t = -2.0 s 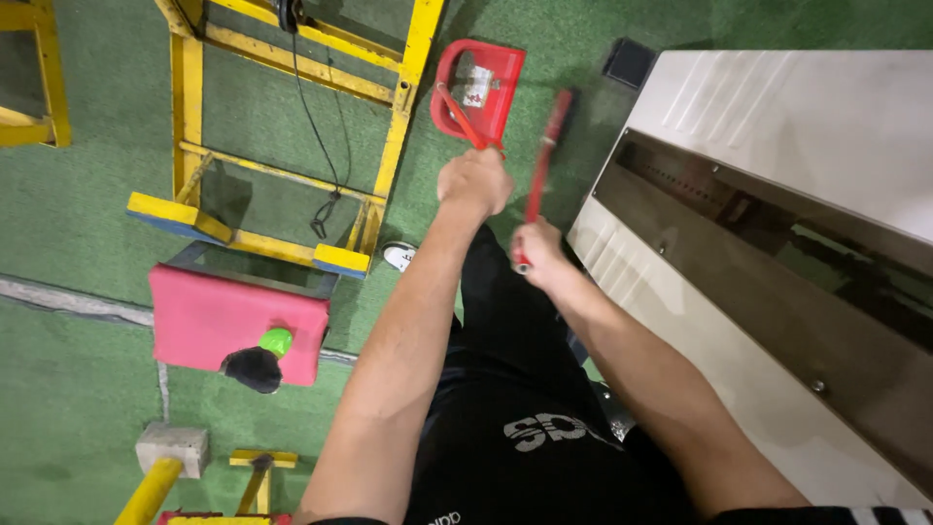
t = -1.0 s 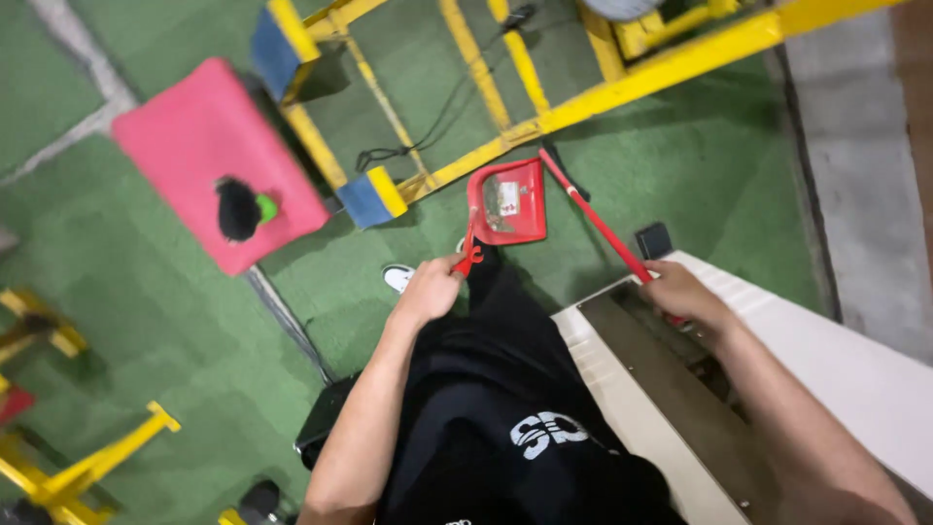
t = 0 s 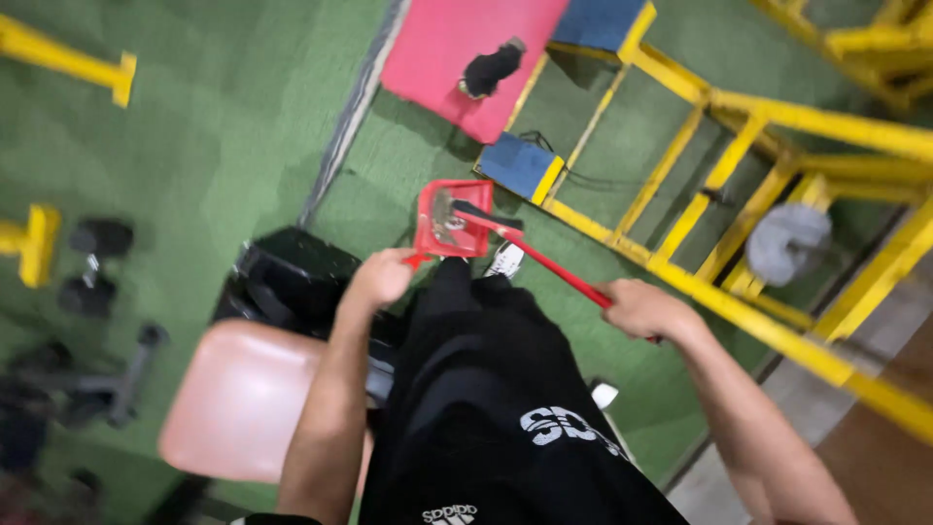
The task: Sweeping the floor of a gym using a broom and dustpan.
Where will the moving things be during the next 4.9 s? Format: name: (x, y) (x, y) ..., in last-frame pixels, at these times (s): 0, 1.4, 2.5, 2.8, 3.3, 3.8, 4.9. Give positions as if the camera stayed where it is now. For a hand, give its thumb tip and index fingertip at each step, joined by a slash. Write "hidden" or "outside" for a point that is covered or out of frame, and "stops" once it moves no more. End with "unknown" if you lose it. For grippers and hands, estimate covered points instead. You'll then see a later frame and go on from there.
red long-handled dustpan: (453, 220) outside outside outside outside outside outside
red broom with black bristles: (542, 260) outside outside outside outside outside outside
left hand: (408, 265)/(416, 254) (95, 30)/(102, 11) outside outside outside outside outside
right hand: (608, 313)/(591, 292) (322, 51)/(330, 7) outside outside outside outside outside

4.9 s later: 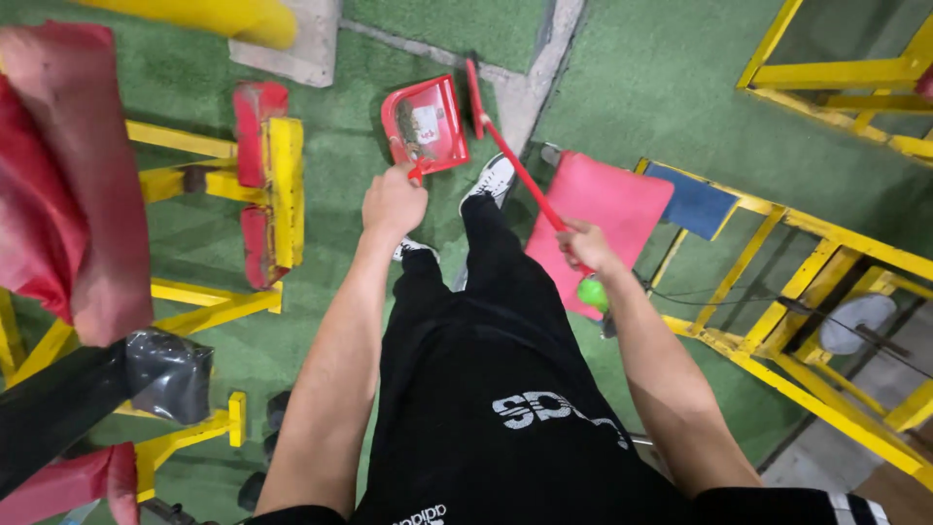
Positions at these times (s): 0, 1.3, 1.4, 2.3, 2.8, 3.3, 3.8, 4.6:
red long-handled dustpan: (424, 127) (546, 6) outside outside outside outside (778, 16) (809, 23)
red broom with black bristles: (520, 171) (578, 124) (563, 118) (564, 114) (573, 102) (632, 120) (750, 163) (771, 166)
left hand: (413, 185)/(418, 170) (531, 62)/(534, 45) (540, 61)/(536, 50) (511, 34)/(517, 25) (506, 22)/(517, 14) outside (714, 28)/(713, 21) (767, 38)/(773, 28)
right hand: (561, 237)/(560, 217) (566, 211)/(577, 193) (563, 206)/(572, 189) (545, 209)/(561, 187) (563, 221)/(575, 197) (594, 222)/(615, 204) (697, 217)/(710, 208) (719, 216)/(718, 207)

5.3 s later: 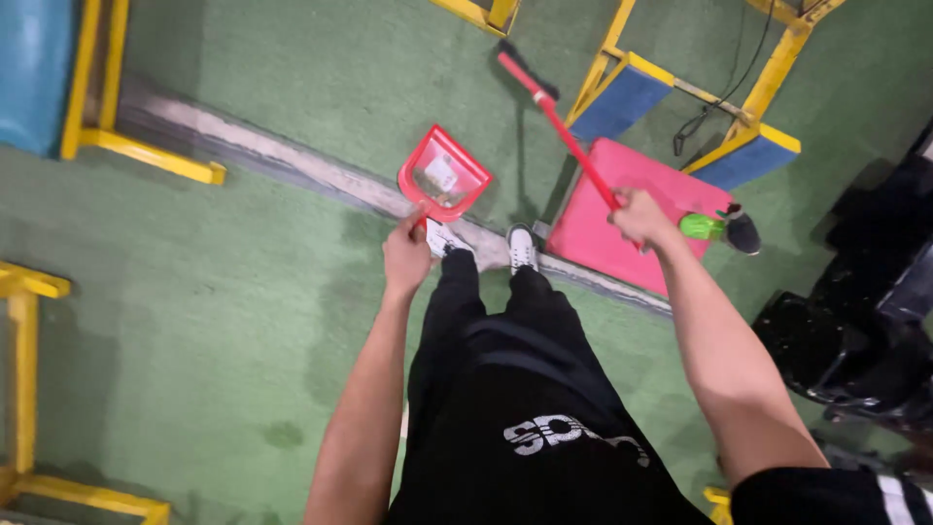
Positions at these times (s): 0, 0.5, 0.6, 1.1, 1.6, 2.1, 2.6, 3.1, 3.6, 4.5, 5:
red long-handled dustpan: (443, 175) (408, 163) (410, 164) (466, 124) (584, 19) outside outside outside outside outside outside
red broom with black bristles: (574, 149) (476, 223) (483, 228) (562, 199) (661, 26) outside outside outside outside outside outside
left hand: (420, 226)/(423, 208) (418, 213)/(417, 194) (418, 204)/(419, 188) (450, 157)/(457, 141) (545, 76)/(549, 61) (603, 28)/(596, 22) outside outside outside outside outside
right hand: (610, 219)/(609, 195) (506, 277)/(501, 256) (531, 284)/(521, 260) (580, 283)/(582, 254) (690, 139)/(692, 112) outside (716, 56)/(699, 39) outside outside outside outside

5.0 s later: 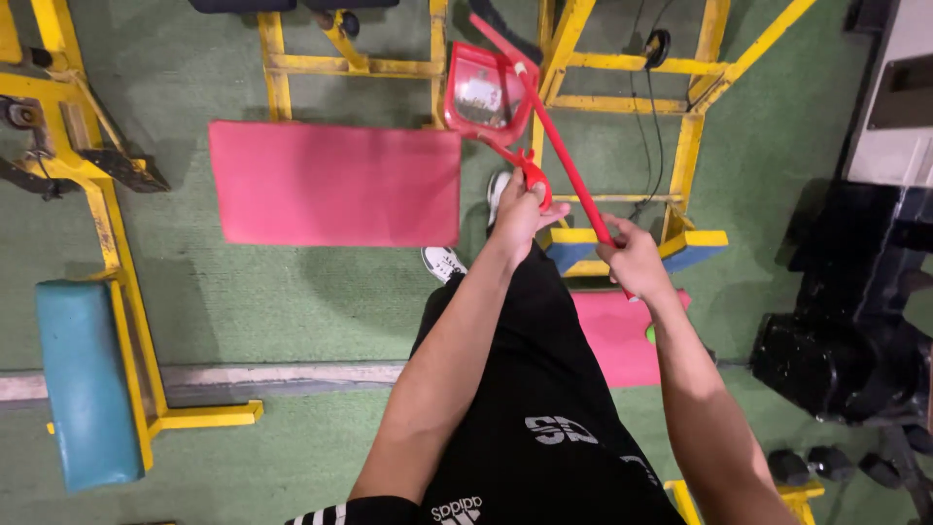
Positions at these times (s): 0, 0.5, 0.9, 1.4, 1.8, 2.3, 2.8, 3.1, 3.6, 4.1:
red long-handled dustpan: (488, 96) outside outside outside outside outside outside (508, 2) (507, 92) (512, 246)
red broom with black bristles: (564, 157) outside outside (566, 11) outside outside (548, 17) (589, 28) (581, 102) (576, 237)
left hand: (540, 186)/(537, 164) (547, 72)/(542, 59) (544, 22)/(540, 15) outside (571, 11)/(550, 3) (574, 15)/(551, 11) (571, 42)/(549, 35) (559, 69)/(540, 56) (540, 176)/(526, 151) (520, 315)/(514, 286)
right hand: (599, 248)/(603, 216) (627, 74)/(625, 49) outside (632, 78)/(618, 65) outside (658, 23)/(642, 12) (596, 100)/(587, 73) (673, 85)/(649, 61) (646, 184)/(635, 152) (638, 303)/(626, 266)

